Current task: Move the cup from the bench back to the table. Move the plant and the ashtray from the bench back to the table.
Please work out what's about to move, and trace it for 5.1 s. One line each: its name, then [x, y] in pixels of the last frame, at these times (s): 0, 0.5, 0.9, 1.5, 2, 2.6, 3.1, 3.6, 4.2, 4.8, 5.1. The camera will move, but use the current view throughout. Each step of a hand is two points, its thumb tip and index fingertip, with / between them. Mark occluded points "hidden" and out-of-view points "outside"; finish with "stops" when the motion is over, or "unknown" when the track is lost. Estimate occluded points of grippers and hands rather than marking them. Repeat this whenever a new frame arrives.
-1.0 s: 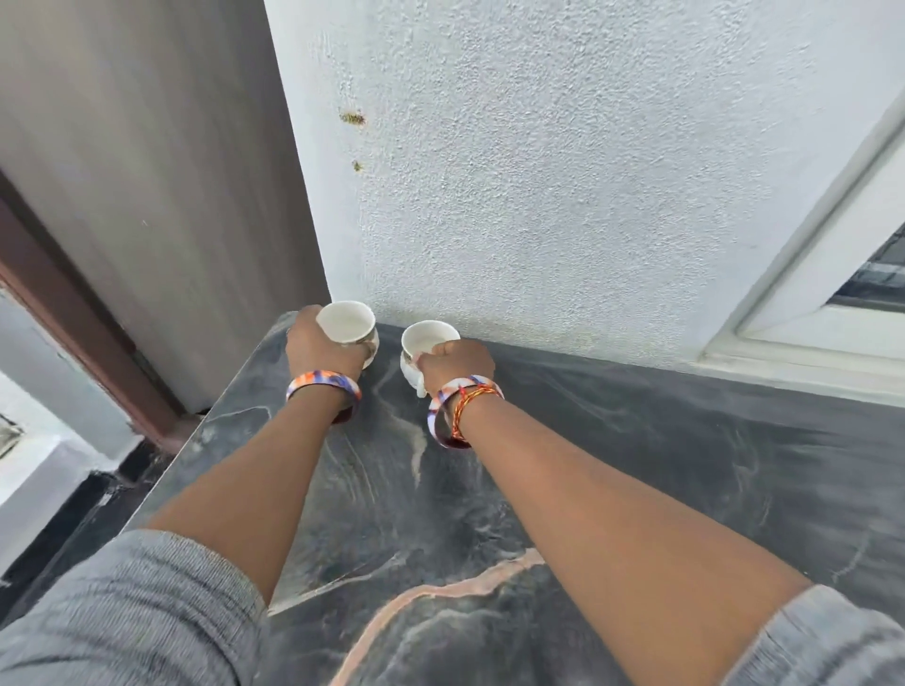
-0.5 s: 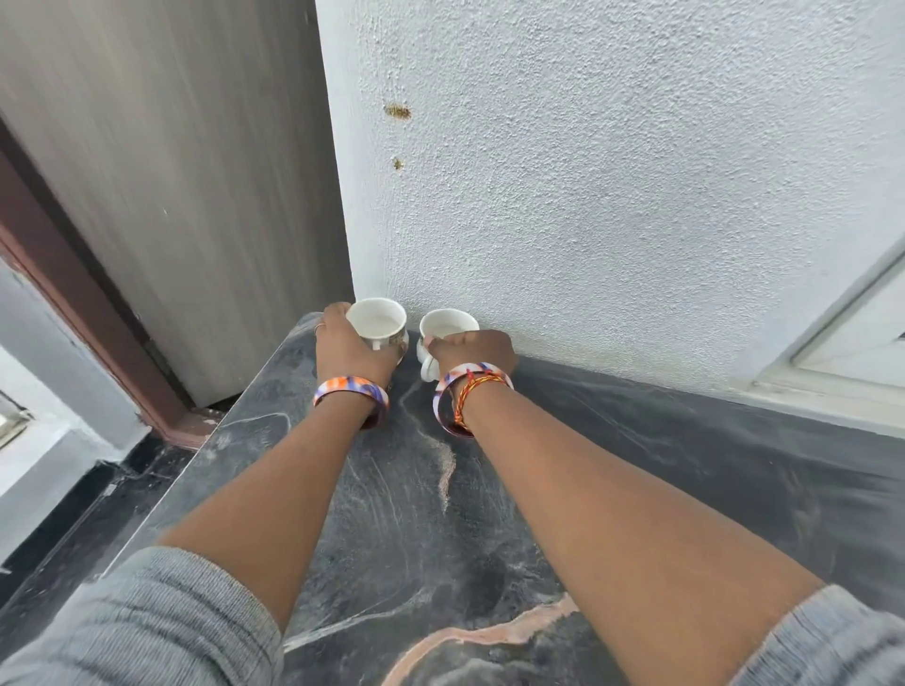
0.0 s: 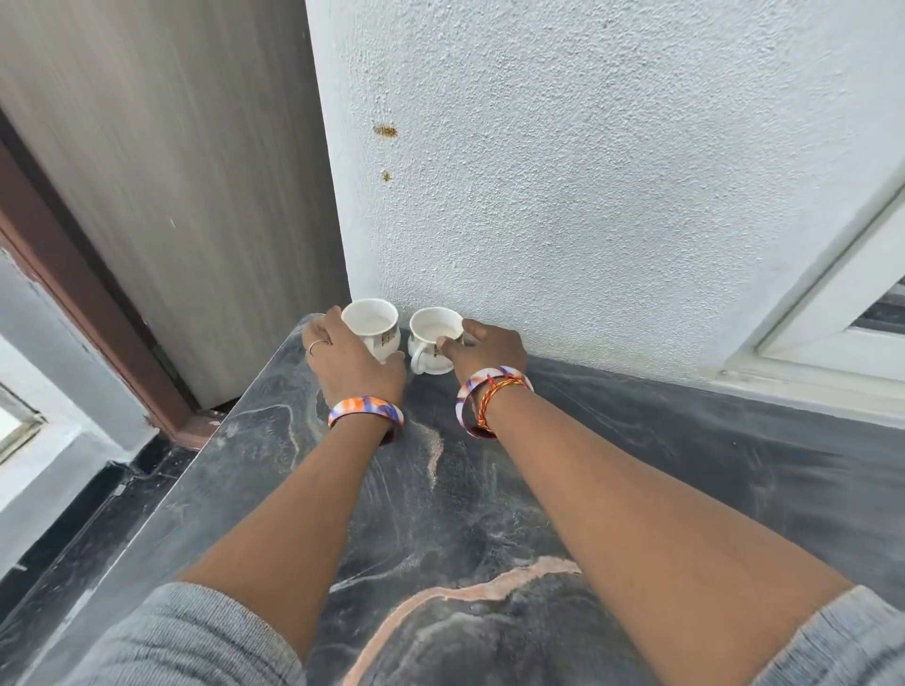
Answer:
left hand: [398, 348]/[342, 314] [655, 462]/[667, 452] outside unknown
right hand: [442, 336]/[456, 323] [672, 462]/[699, 500] outside unknown

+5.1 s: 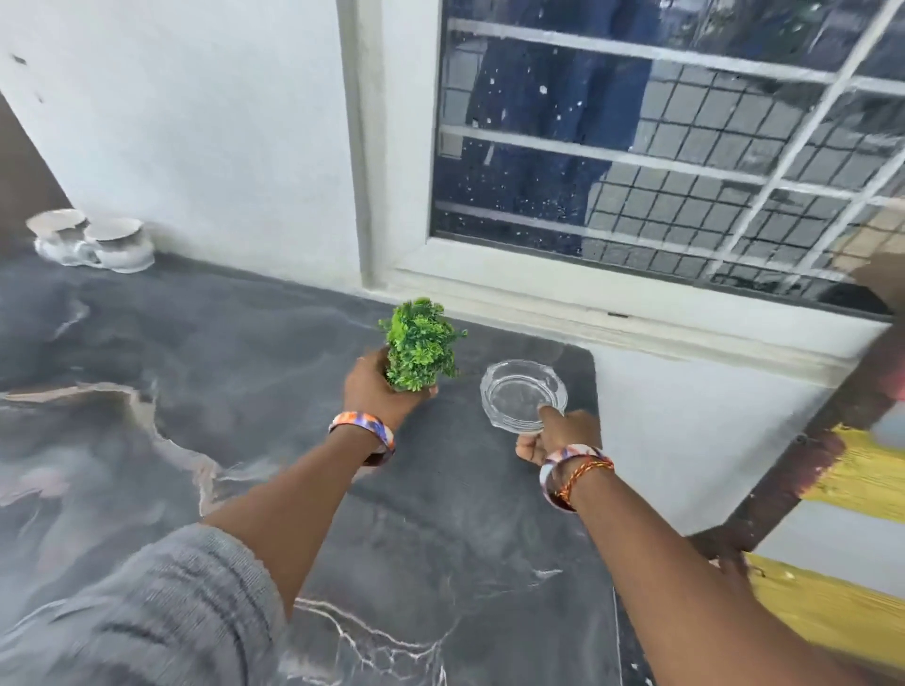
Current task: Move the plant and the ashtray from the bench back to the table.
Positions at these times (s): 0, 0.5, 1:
small green potted plant: [420, 347] [453, 307] [459, 307]
clear glass ashtray: [522, 395] [535, 362] [532, 358]
left hand: [436, 387]/[413, 360] [462, 345]/[446, 321] [465, 347]/[442, 310]
right hand: [538, 408]/[533, 419] [548, 367]/[553, 380] [552, 364]/[542, 372]

